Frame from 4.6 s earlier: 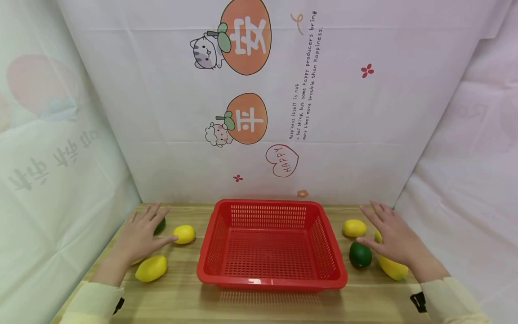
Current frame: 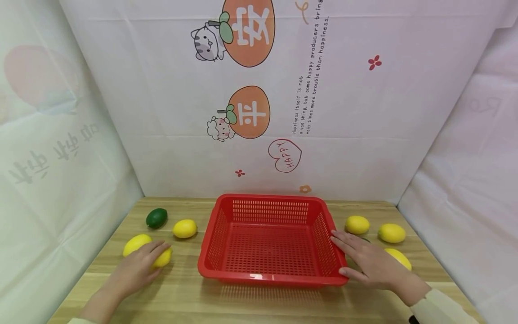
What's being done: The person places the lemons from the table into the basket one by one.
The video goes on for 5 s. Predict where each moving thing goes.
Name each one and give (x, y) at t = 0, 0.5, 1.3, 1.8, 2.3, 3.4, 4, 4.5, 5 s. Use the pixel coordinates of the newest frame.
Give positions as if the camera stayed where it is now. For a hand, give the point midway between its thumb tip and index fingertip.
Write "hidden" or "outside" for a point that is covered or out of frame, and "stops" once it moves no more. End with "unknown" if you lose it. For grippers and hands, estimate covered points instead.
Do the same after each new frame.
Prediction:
yellow lemon: (159, 257) (164, 248) (173, 234) (187, 222) (204, 221) (234, 227) (259, 233) (266, 239) (268, 245)
left hand: (171, 257) (172, 249) (180, 234) (194, 225) (213, 223) (243, 229) (267, 236) (275, 241) (279, 248)

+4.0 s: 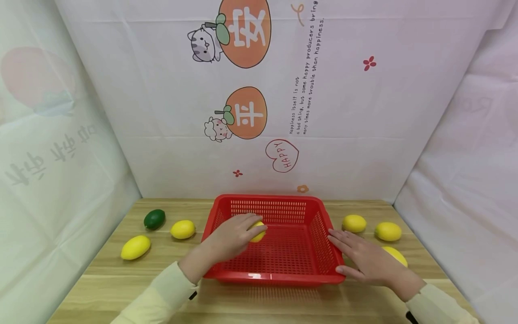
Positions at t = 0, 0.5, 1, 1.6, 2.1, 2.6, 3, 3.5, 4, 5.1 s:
yellow lemon: (256, 231) (263, 237) (265, 244) (266, 247) (280, 225) stops
left hand: (265, 236) (273, 241) (276, 247) (276, 251) (274, 249) (269, 247) (257, 239) (234, 226) (210, 221) (194, 224)

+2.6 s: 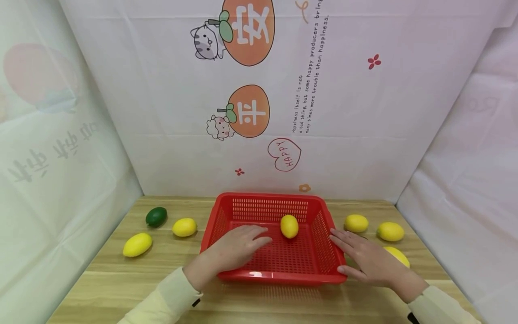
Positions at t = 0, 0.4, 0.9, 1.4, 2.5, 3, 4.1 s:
left hand: (271, 247) (259, 238) (236, 225) (212, 220) (196, 223) (198, 226) (201, 228)

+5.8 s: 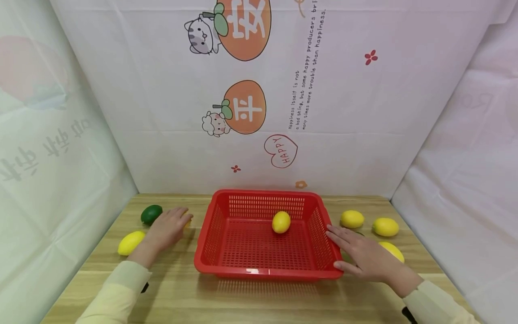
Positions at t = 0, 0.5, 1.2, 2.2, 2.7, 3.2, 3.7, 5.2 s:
yellow lemon: (185, 222) (185, 214) (189, 205) (212, 205) (223, 209) (234, 215) (240, 220) (243, 234)
left hand: (192, 221) (192, 214) (198, 209) (222, 209) (233, 213) (243, 219) (250, 224) (253, 239)

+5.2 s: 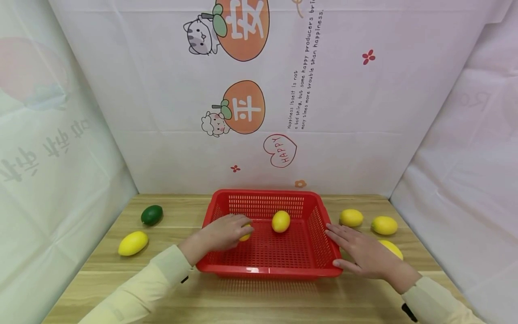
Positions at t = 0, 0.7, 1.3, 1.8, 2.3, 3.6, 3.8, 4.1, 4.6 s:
yellow lemon: (243, 232) (277, 236) stops
left hand: (253, 238) (254, 235) (251, 234) (246, 229) (234, 220) (177, 218) (170, 220) (161, 223) (152, 232)

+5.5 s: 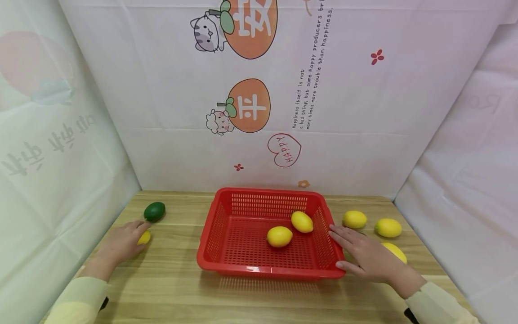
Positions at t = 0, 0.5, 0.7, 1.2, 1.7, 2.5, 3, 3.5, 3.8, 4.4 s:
yellow lemon: (142, 238) (143, 238) (143, 238) (143, 238) (144, 238) (146, 233) (153, 227) (161, 222) (168, 218) (181, 211)
left hand: (153, 235) (154, 237) (154, 237) (153, 238) (153, 239) (153, 234) (160, 227) (168, 221) (173, 217) (187, 210)

